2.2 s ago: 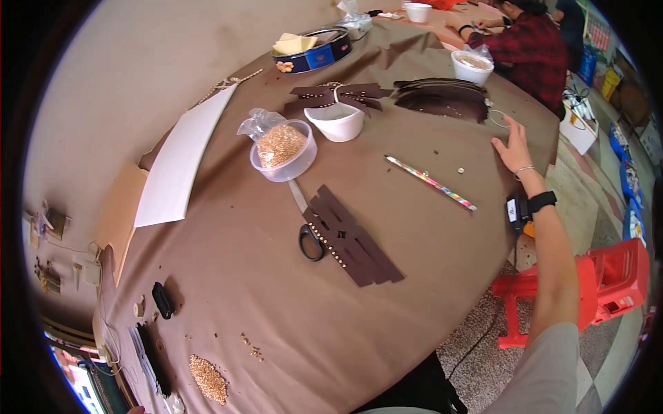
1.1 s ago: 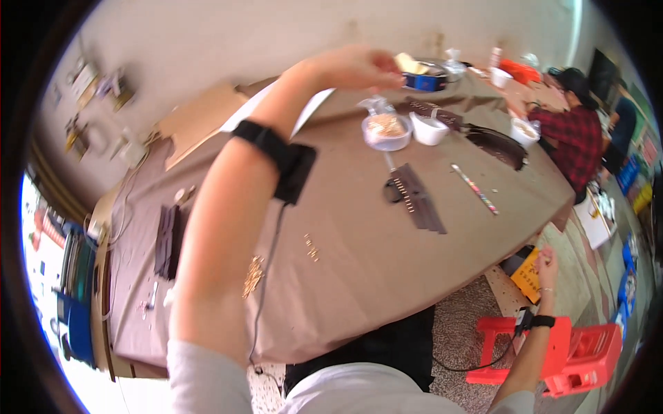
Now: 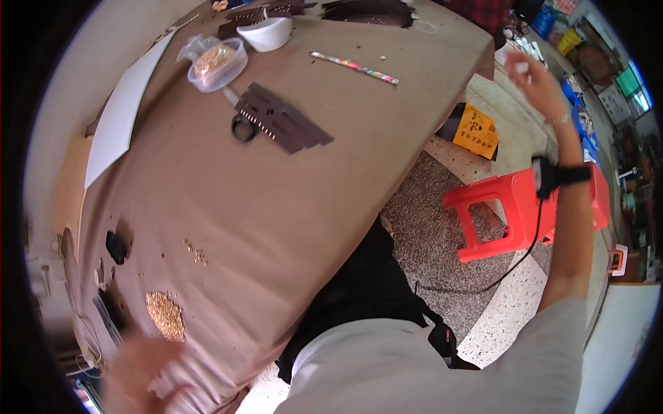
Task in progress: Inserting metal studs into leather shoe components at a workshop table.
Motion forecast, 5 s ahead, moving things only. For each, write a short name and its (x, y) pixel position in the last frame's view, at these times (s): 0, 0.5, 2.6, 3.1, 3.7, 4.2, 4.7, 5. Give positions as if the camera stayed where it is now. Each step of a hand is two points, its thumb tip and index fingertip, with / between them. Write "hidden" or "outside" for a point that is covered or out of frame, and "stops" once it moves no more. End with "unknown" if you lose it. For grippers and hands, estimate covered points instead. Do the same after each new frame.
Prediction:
bundle of dark brown leather strips: (368, 11) (368, 11) (368, 11) (363, 10) (361, 12) outside outside (45, 192)
left hand: (147, 356)/(147, 331) (199, 340)/(192, 323) (299, 394)/(292, 384) (284, 400)/(274, 395) outside/(231, 413) outside (212, 393)/(209, 381) (217, 409)/(198, 343)
right hand: (509, 70)/(507, 54) (408, 241)/(404, 238) (459, 21)/(463, 8) (393, 23)/outside (396, 23)/(397, 7) (412, 3)/outside outside (76, 243)/(64, 182)

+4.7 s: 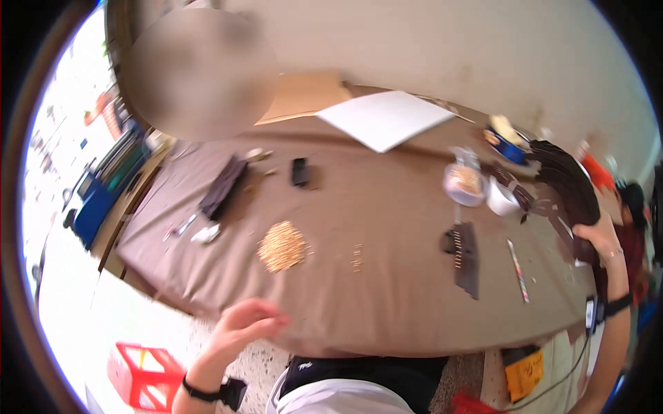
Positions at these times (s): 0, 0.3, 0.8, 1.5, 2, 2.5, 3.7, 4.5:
bundle of dark brown leather strips: (570, 191) (388, 144) (193, 253) (186, 164) (244, 195) (238, 191) stops
white foam bowl with bag of gold studs: (573, 231) (573, 231) (573, 231) (573, 231) (573, 231) (573, 231) (572, 232) (565, 253)
left hand: (272, 322)/(278, 315) (305, 337)/(322, 300) (212, 256)/(223, 246) (200, 170)/(208, 164) (241, 195)/(224, 172) (182, 282)/(169, 266) (196, 260)/(188, 253) (217, 253)/(210, 245)
right hand: (577, 229)/(576, 202) (412, 214)/(407, 167) (229, 289)/(230, 250) (432, 280)/(437, 228) (582, 276)/(591, 258) (587, 285)/(591, 277) (571, 247)/(574, 239) (569, 268)/(571, 264)

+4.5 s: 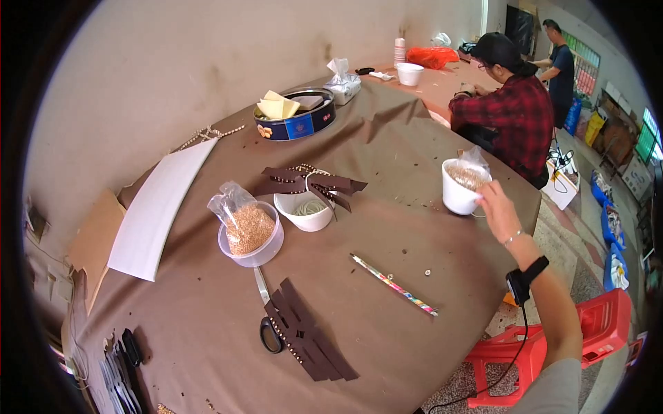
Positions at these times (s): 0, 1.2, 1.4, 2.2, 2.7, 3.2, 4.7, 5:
white foam bowl with bag of gold studs: (464, 186) (465, 199) (471, 196) (316, 268) (298, 245) (270, 268) (262, 284) (262, 284)
right hand: (483, 199)/(483, 193) (478, 189)/(477, 195) (489, 187)/(485, 193) (346, 232)/(348, 235) (333, 213)/(346, 214) (303, 196)/(304, 199) (336, 196)/(332, 190) (280, 233)/(284, 235)

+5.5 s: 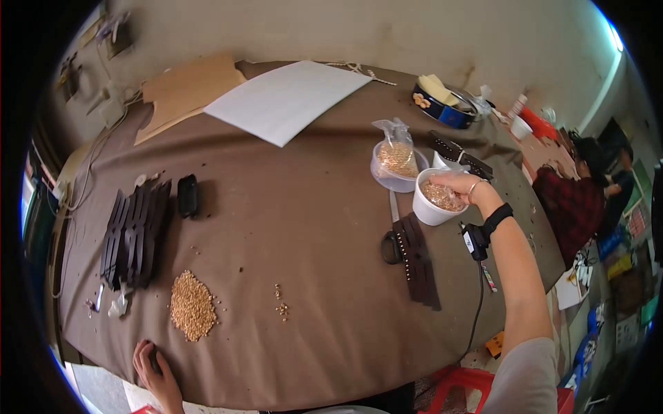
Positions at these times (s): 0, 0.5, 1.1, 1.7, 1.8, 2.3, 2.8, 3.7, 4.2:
white foam bowl with bag of gold studs: (438, 198) (438, 198) (438, 198) (438, 198) (438, 198) (438, 198) (438, 198) (430, 208) (375, 256)
left hand: (154, 356)/(149, 348) (155, 358)/(150, 348) (155, 357)/(149, 348) (155, 355)/(149, 346) (155, 356)/(149, 347) (156, 354)/(151, 346) (169, 362)/(158, 348) (259, 377)/(255, 370) (269, 379)/(249, 359)
right hand: (432, 179)/(429, 184) (428, 181)/(440, 181) (440, 190)/(442, 177) (435, 204)/(439, 196) (434, 202)/(438, 189) (439, 196)/(440, 186) (449, 190)/(448, 176) (450, 210)/(451, 201) (422, 248)/(423, 241)

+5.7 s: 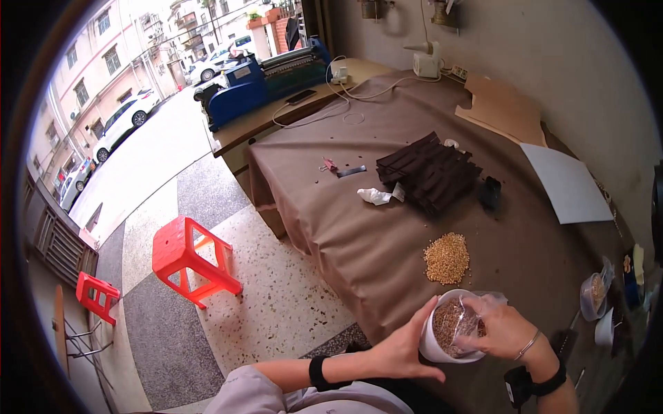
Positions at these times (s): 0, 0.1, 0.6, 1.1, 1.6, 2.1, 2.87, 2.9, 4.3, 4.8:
white foam bowl with bag of gold studs: (454, 327) (460, 327) (460, 316) (465, 311) (463, 307) (465, 310) stops
handful of gold metal studs: hidden hidden hidden hidden (524, 297) (509, 302) (512, 308) stops
left hand: (443, 374)/(434, 297) (450, 372)/(440, 295) (454, 345)/(446, 267) (465, 335)/(449, 267) (467, 330)/(452, 267) (467, 334)/(456, 273) (464, 343)/(459, 273) stops
right hand: (457, 341)/(466, 303) (461, 337)/(469, 301) (470, 310)/(466, 303) (486, 299)/(477, 295) (517, 292)/(509, 294) (501, 306)/(502, 299) (483, 310)/(485, 291) (480, 310)/(484, 289) (503, 306)/(500, 300) (507, 307)/(504, 298)

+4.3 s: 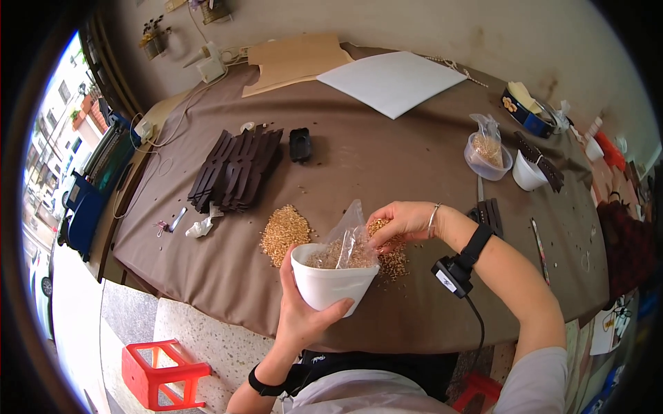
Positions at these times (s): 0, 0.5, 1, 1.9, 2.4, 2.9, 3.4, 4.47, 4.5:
white foam bowl with bag of gold studs: (334, 275) (333, 275) (336, 278) (335, 283) (326, 305) (330, 304) (337, 290) (346, 284) (348, 282)
left hand: (348, 302)/(294, 249) (348, 303)/(294, 249) (352, 307)/(295, 249) (350, 316)/(291, 254) (346, 344)/(269, 288) (351, 340)/(281, 294) (358, 325)/(291, 286) (216, 266)/(223, 240) (205, 256)/(218, 237)
right hand: (372, 242)/(367, 238) (384, 236)/(377, 229) (352, 259)/(344, 247) (386, 242)/(384, 237) (380, 254)/(373, 257) (383, 240)/(379, 241) (377, 247)/(377, 245) (368, 283)/(359, 278) (369, 281)/(360, 277)

